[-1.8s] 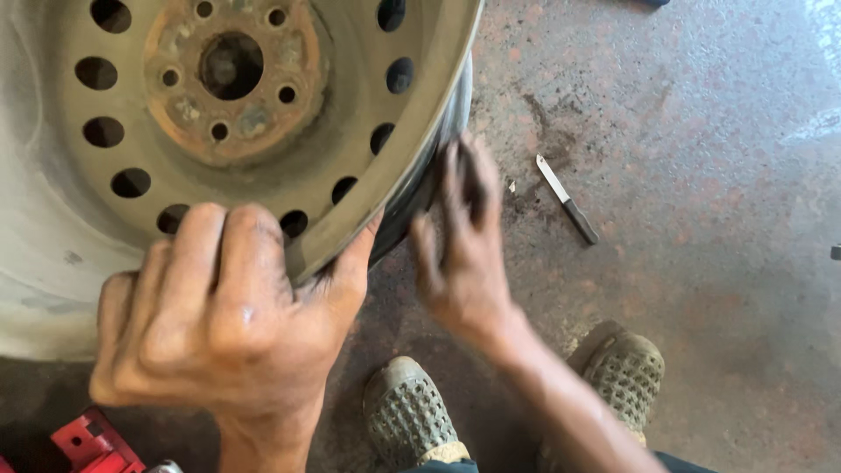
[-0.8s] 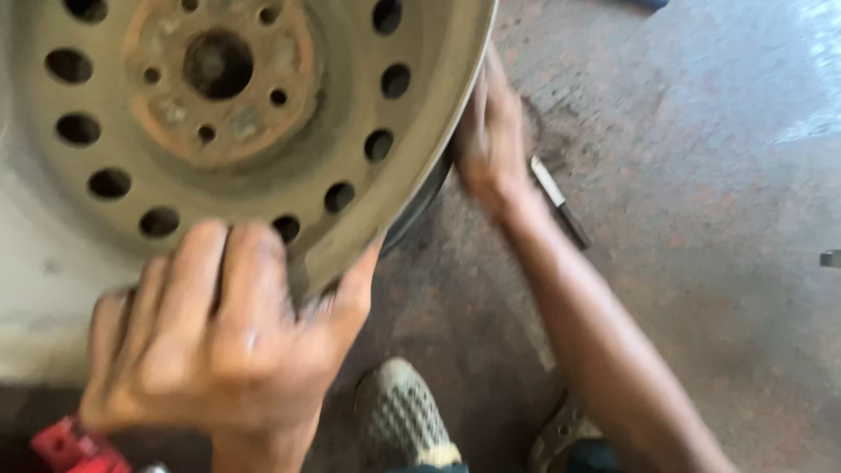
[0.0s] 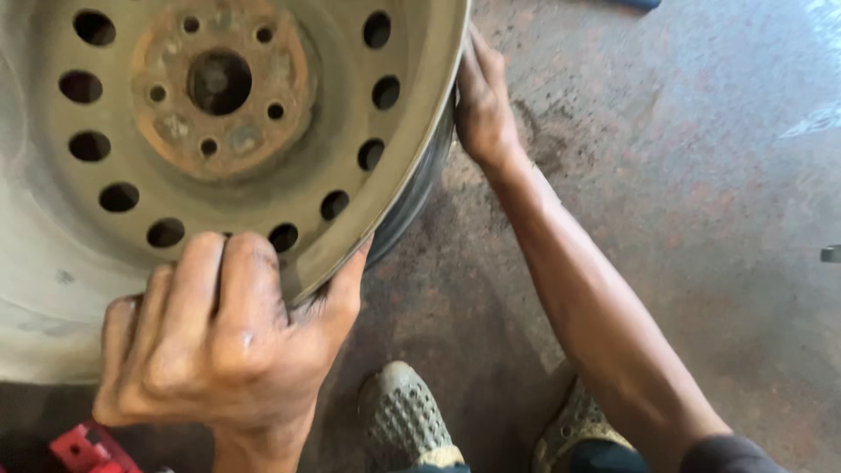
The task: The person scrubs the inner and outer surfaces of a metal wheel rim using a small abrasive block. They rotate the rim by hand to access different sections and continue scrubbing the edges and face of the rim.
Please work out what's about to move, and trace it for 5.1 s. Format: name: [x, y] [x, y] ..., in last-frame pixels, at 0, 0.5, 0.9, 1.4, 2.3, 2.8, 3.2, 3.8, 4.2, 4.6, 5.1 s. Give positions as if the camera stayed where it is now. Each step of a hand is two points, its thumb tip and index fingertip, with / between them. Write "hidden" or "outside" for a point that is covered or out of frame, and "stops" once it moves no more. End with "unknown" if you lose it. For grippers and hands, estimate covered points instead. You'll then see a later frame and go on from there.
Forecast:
steel wheel rim: [215, 125] [216, 118] [219, 118] [202, 144] [209, 119] [209, 133] [225, 138] [210, 131] [205, 142] [191, 132] [170, 104]
small brown abrasive block: hidden hidden hidden hidden hidden [470, 47] [462, 109] [452, 185] [530, 70] [525, 42] [519, 4]
left hand: [350, 235]/[258, 283] [362, 206]/[261, 275] [298, 269]/[215, 275] [311, 222]/[228, 286] [328, 231]/[239, 274] [322, 240]/[235, 294] [357, 221]/[252, 277] [343, 221]/[245, 274] [323, 235]/[229, 272] [336, 225]/[233, 283] [207, 307]/[93, 319]
right hand: [459, 78]/[445, 32] [445, 153]/[433, 103] [441, 169]/[439, 113] [448, 87]/[429, 46] [444, 179]/[434, 128] [446, 74]/[438, 36] unknown

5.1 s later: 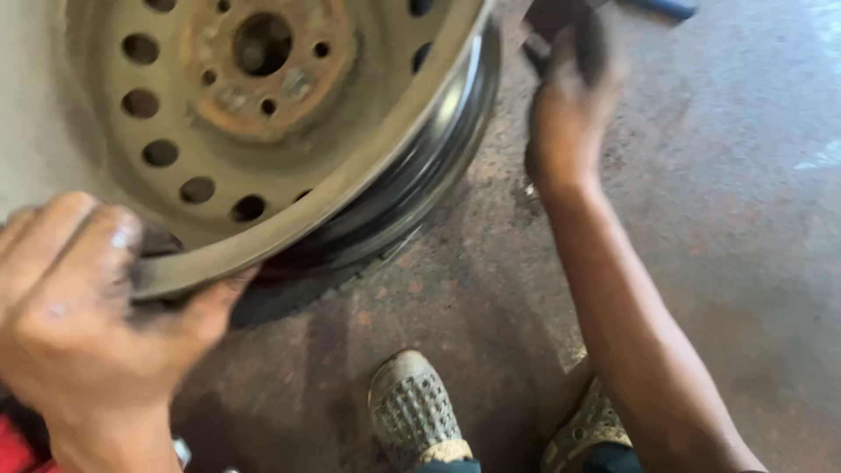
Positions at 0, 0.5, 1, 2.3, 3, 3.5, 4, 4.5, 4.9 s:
steel wheel rim: [247, 85] [249, 86] [266, 78] [256, 95] [246, 109] [232, 107] [225, 91] [207, 74] [231, 88]
small brown abrasive block: [552, 24] hidden hidden [482, 118] [486, 162] [483, 124] [474, 136] [482, 135] [490, 148]
left hand: [259, 266]/[157, 270] [364, 217]/[290, 243] [372, 189]/[307, 192] [364, 203]/[315, 209] [376, 179]/[315, 201] [365, 188]/[308, 215] [364, 186]/[304, 229] [361, 170]/[298, 221] [340, 187]/[276, 207]

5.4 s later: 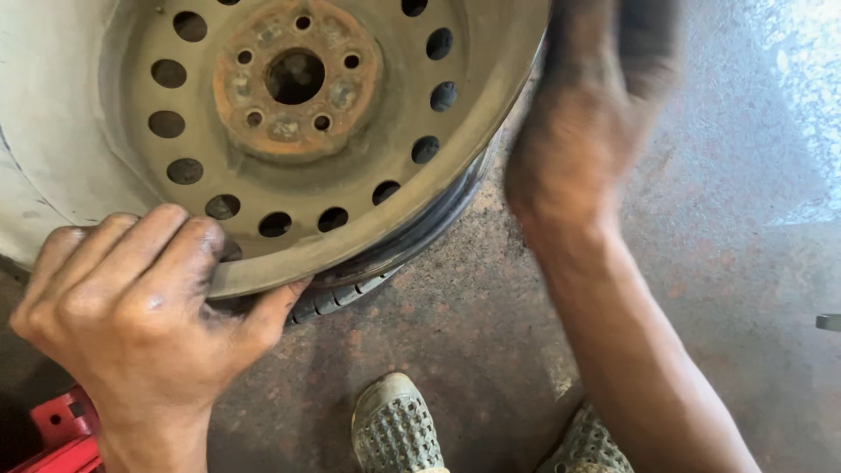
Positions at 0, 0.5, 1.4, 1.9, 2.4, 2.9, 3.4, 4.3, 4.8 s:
steel wheel rim: [279, 105] [247, 82] [275, 81] [259, 89] [280, 83] [292, 87] [288, 93] [288, 85] [303, 88]
small brown abrasive block: [637, 33] outside [542, 109] [506, 148] hidden hidden hidden [508, 149] [510, 187]
left hand: [293, 254]/[207, 237] [390, 212]/[323, 223] [382, 186]/[331, 205] [382, 199]/[329, 215] [370, 214]/[321, 240] [386, 201]/[328, 249] [387, 194]/[333, 246] [405, 192]/[331, 238] [416, 182]/[334, 213]
right hand: outside outside [496, 92]/[487, 76] [498, 169]/[469, 142] [497, 148]/[476, 90] [464, 112]/[469, 72] [488, 219]/[472, 162] [487, 157]/[480, 113] [491, 170]/[506, 168]

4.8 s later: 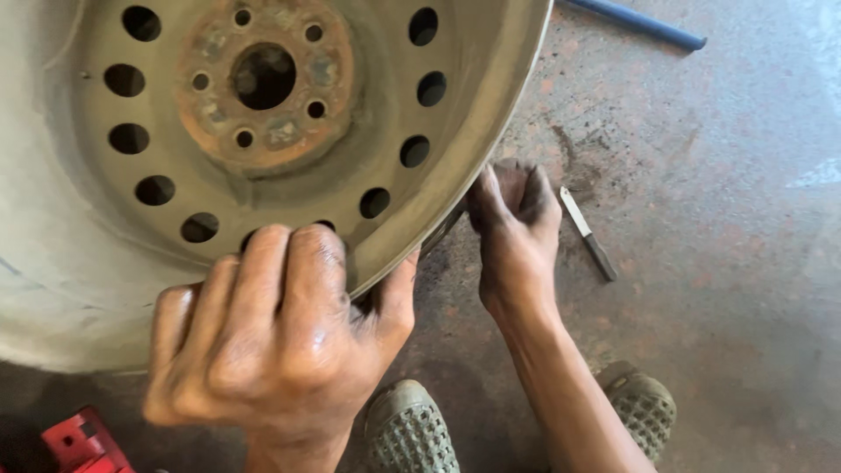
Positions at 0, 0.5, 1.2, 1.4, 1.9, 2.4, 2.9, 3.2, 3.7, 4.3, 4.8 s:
steel wheel rim: [258, 113] [250, 116] [247, 119] [231, 117] [239, 117] [224, 119] [230, 130] [247, 139] [227, 134] [221, 123] [208, 113]
small brown abrasive block: [513, 184] [526, 114] [537, 54] [514, 127] [550, 23] [529, 114] [541, 27] [509, 159] [506, 106] [535, 164] [480, 138]
left hand: [403, 208]/[313, 251] [386, 216]/[308, 255] [381, 224]/[313, 278] [384, 241]/[304, 287] [400, 228]/[311, 285] [389, 224]/[309, 279] [356, 265]/[257, 300] [287, 311]/[174, 334] [339, 255]/[236, 304] [352, 216]/[276, 256] [362, 210]/[292, 254]
right hand: [490, 168]/[507, 161] [486, 116]/[490, 115] [474, 48]/outside [472, 107]/[491, 105] [492, 32]/[506, 16] [491, 78]/[493, 86] [493, 32]/[493, 22] [474, 134]/[491, 140] [469, 95]/[488, 106] [518, 161]/[513, 142] [477, 134]/[456, 92]

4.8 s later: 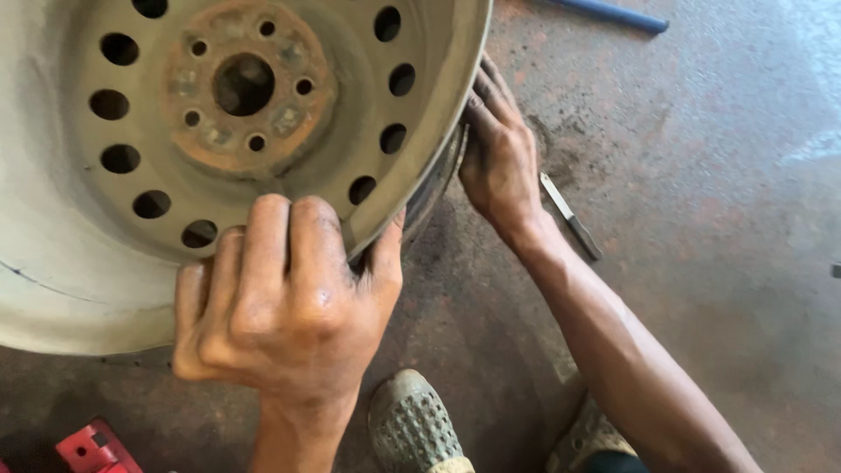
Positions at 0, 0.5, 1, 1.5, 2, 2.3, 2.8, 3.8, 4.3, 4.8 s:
steel wheel rim: [236, 118] [236, 129] [247, 132] [247, 129] [222, 120] [222, 105] [213, 105] [218, 128] [202, 126] [280, 95]
small brown abrasive block: [473, 134] [478, 158] [483, 184] outside outside [474, 143] [460, 176] [579, 177] outside outside
left hand: [371, 201]/[311, 241] [383, 191]/[310, 237] [314, 249]/[251, 258] [290, 310]/[184, 307] [349, 212]/[274, 259] [351, 208]/[267, 256] [349, 202]/[264, 259] [186, 286]/[112, 230] outside outside
right hand: [470, 131]/[448, 93] [473, 159]/[442, 119] [504, 189]/[475, 167] outside [553, 9]/[523, 6] [476, 165]/[439, 124] [457, 199]/[427, 152] [585, 200]/[556, 164] outside outside

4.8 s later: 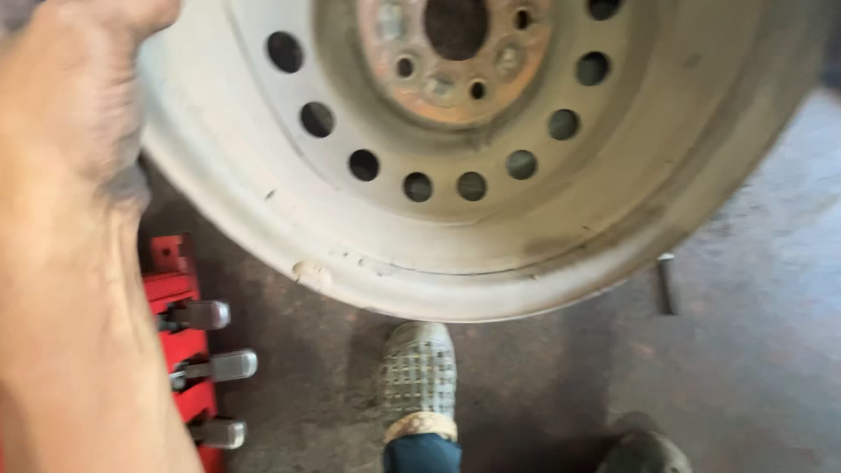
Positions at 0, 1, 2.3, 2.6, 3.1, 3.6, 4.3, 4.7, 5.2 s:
steel wheel rim: [457, 72] [420, 56] [395, 103] [359, 113] [350, 82] [407, 45] [398, 15] [395, 45] [401, 38]
small brown abrasive block: [750, 30] [836, 73] hidden hidden hidden [558, 215] [634, 134] [558, 213] [582, 198]
left hand: [109, 14]/outside [441, 314]/[412, 231] [469, 203]/[436, 198] [477, 190]/[457, 189] [493, 199]/[442, 204] [488, 196]/[431, 199] [483, 213]/[440, 195] [480, 216]/[436, 200] [469, 225]/[429, 207]
right hand: outside [764, 52]/[739, 54] [589, 194]/[577, 141] [525, 241]/[531, 197] [551, 215]/[556, 148] [541, 188]/[558, 164] [578, 121]/[608, 102] [540, 188]/[588, 173] [559, 167]/[599, 140]

